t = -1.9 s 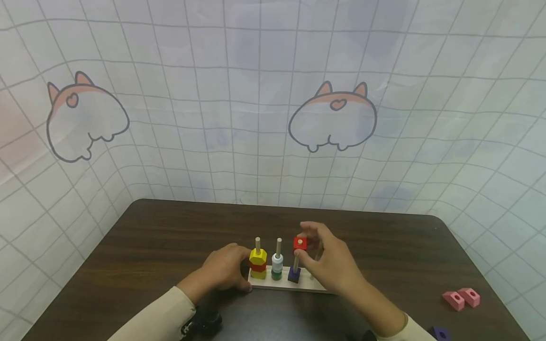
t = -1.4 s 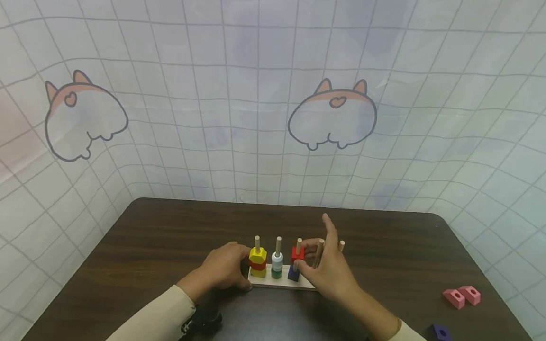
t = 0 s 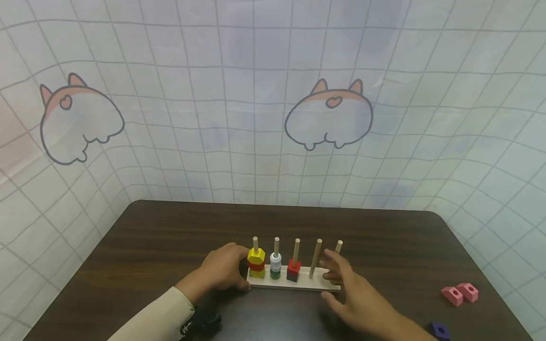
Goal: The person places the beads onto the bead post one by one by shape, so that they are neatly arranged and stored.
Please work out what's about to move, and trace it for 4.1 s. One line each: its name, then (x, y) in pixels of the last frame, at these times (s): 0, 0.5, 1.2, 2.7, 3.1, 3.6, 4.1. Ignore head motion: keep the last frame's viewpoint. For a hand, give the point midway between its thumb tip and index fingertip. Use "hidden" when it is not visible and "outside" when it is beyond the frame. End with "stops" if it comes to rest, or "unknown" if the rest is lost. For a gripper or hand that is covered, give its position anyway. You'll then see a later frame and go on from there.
purple square bead: (439, 331) hidden hidden (371, 282) (360, 257) (347, 233) (329, 230)
right hand: (321, 269) (355, 279) (407, 303) (364, 281) (355, 257) (342, 234) (325, 232)

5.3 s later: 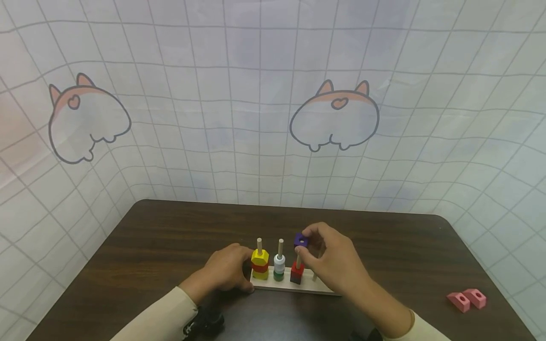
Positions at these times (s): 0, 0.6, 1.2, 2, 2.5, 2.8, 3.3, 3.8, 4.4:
purple square bead: (302, 242) (301, 253) (298, 264) stops
pink trapezoid bead: (459, 301) (459, 301) (459, 301) (459, 301) (459, 301) (458, 300) (457, 298) (440, 293) (391, 272)
right hand: (299, 243) (306, 238) (306, 247) (321, 278) (382, 276) (419, 278) (446, 293) (430, 288) (386, 269)

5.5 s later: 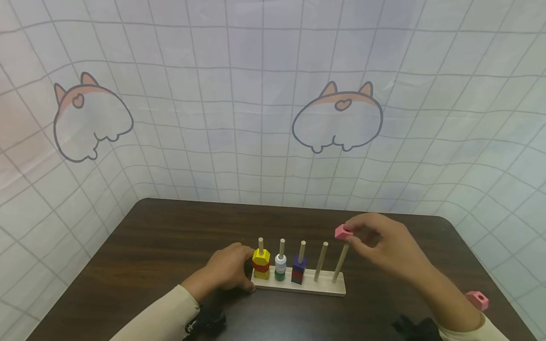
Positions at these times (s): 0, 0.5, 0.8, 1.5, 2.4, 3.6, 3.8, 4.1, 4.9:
pink trapezoid bead: (344, 232) (325, 242) (322, 248) (319, 267) (316, 278) stops
pink trapezoid bead: (479, 300) (479, 300) (479, 300) (479, 300) (479, 300) (479, 300) (479, 300) (480, 298) (453, 293)
right hand: (343, 234) (325, 243) (323, 244) (319, 252) (322, 261) (435, 272) (447, 274) (459, 276) (443, 278)

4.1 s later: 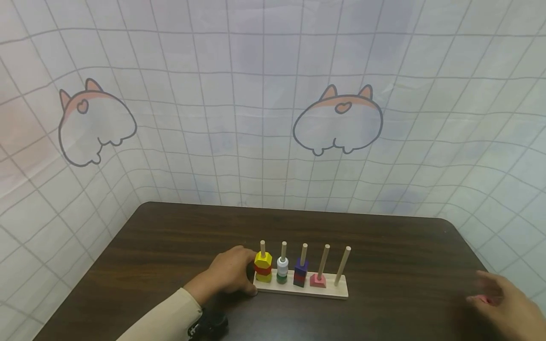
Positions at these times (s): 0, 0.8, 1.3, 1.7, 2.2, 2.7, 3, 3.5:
pink trapezoid bead: (483, 300) (455, 295) (397, 281) (366, 264) (355, 237) (333, 241) (326, 248) (322, 263)
right hand: (462, 279) (446, 281) (390, 271) (361, 256) (351, 230) (329, 232) (322, 239) (321, 248)

